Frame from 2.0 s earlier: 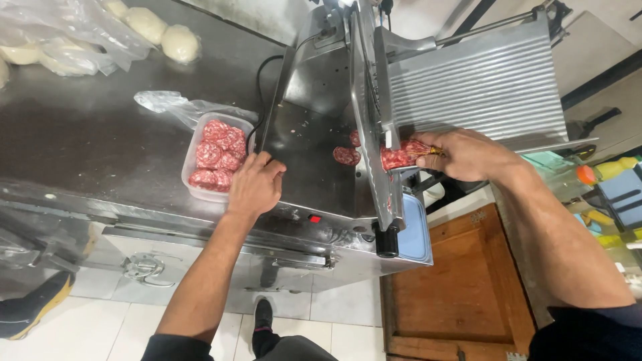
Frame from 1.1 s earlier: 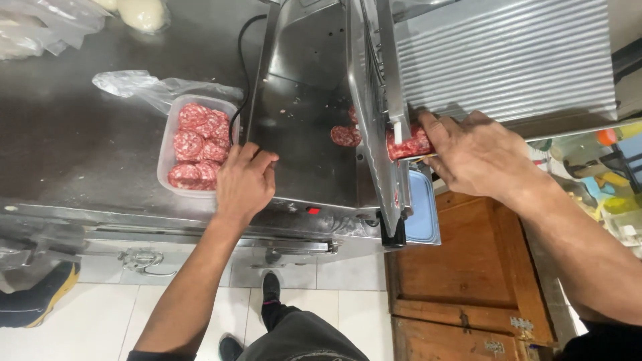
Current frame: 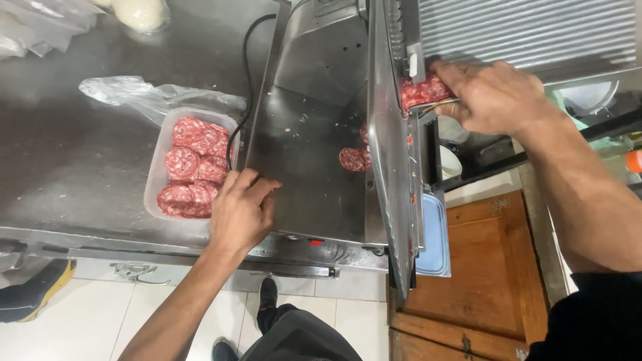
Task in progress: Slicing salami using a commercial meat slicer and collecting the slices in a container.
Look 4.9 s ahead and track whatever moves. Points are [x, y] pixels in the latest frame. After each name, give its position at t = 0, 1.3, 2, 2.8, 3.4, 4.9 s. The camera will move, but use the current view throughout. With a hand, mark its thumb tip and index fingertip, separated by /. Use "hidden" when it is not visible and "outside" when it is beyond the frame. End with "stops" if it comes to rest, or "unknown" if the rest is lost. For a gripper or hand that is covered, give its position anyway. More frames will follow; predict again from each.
red salami log: [424, 91] [426, 171] [455, 177] [438, 190] [439, 189] [432, 190]
ridged metal slicer carriage: [527, 28] [544, 86] [569, 92] [582, 108] [580, 112] [563, 113]
left hand: [267, 195]/[276, 187] [267, 183]/[271, 180] [438, 204]/[429, 197] [427, 201]/[420, 203] [427, 199]/[421, 208] [425, 197]/[416, 208]
right hand: [436, 111]/[440, 60] [432, 184]/[425, 157] [442, 202]/[443, 174] [448, 197]/[444, 172] [451, 201]/[444, 169] [448, 206]/[447, 171]

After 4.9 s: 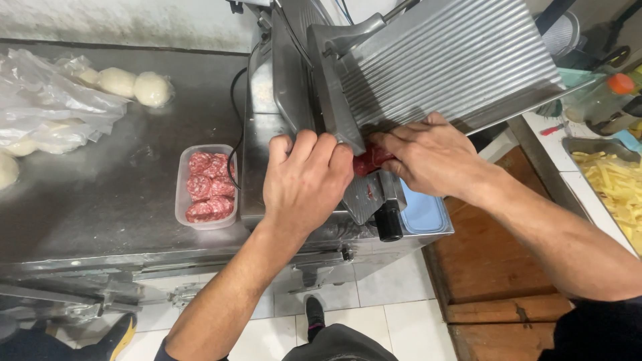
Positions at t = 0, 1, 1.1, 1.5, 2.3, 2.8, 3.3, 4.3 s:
red salami log: [372, 158] [359, 138] [359, 132] [358, 108] [355, 80] [373, 89] [371, 138] [382, 143]
ridged metal slicer carriage: [446, 68] [433, 60] [431, 56] [423, 40] [409, 16] [410, 22] [426, 54] [438, 61]
left hand: [345, 157]/[336, 164] [257, 181]/[247, 174] [254, 183]/[246, 175] [256, 186]/[250, 176] [250, 191]/[248, 179] [250, 192]/[253, 178] [274, 224]/[271, 219] [379, 242]/[384, 243]
right hand: [387, 168]/[380, 140] [393, 145]/[368, 113] [395, 141]/[369, 107] [385, 117]/[367, 83] [375, 90]/[362, 56] [385, 105]/[377, 68] [391, 153]/[380, 114] [395, 145]/[385, 130]

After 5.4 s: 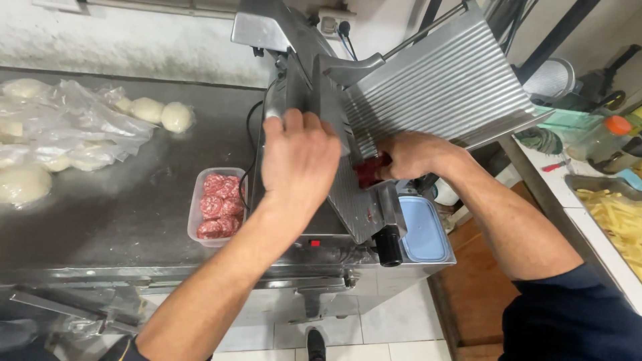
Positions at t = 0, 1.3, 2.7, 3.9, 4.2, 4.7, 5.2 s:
red salami log: [371, 169] [370, 168] [369, 178] [371, 176] [386, 168] [390, 173] hidden
ridged metal slicer carriage: [436, 90] [423, 95] [441, 116] [431, 121] [437, 114] [441, 107] [445, 107]
left hand: [317, 144]/[311, 136] [336, 172]/[331, 174] [332, 158]/[322, 163] [338, 180]/[330, 185] [366, 166]/[355, 158] [365, 198]/[362, 172] [374, 179]/[379, 165]
right hand: [380, 177]/[387, 162] [373, 175]/[374, 153] [401, 191]/[389, 162] [373, 188]/[381, 167] [380, 183]/[387, 167] [381, 190]/[366, 138] [402, 200]/[405, 171]

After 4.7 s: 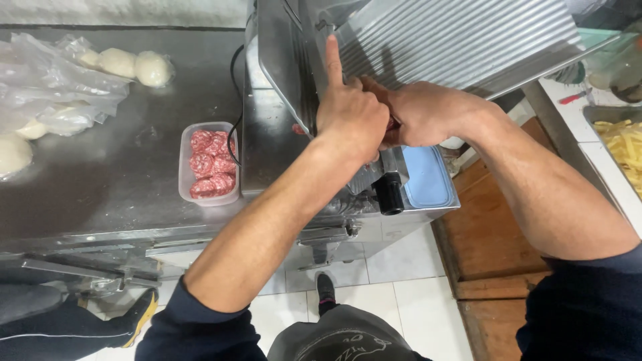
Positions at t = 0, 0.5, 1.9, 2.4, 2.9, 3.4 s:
red salami log: [391, 124] hidden [361, 81] [359, 65] [370, 44] [363, 75]
ridged metal slicer carriage: [456, 38] [460, 39] outside outside outside outside
left hand: [363, 154]/[360, 124] [373, 132]/[379, 115] [260, 154]/[259, 138] [254, 158]/[258, 141] [252, 165]/[259, 144] [244, 163]/[250, 146]
right hand: [381, 145]/[364, 82] [404, 155]/[409, 121] [375, 96]/[390, 66] [374, 79]/[390, 59] [373, 72]/[398, 41] [381, 98]/[411, 79]

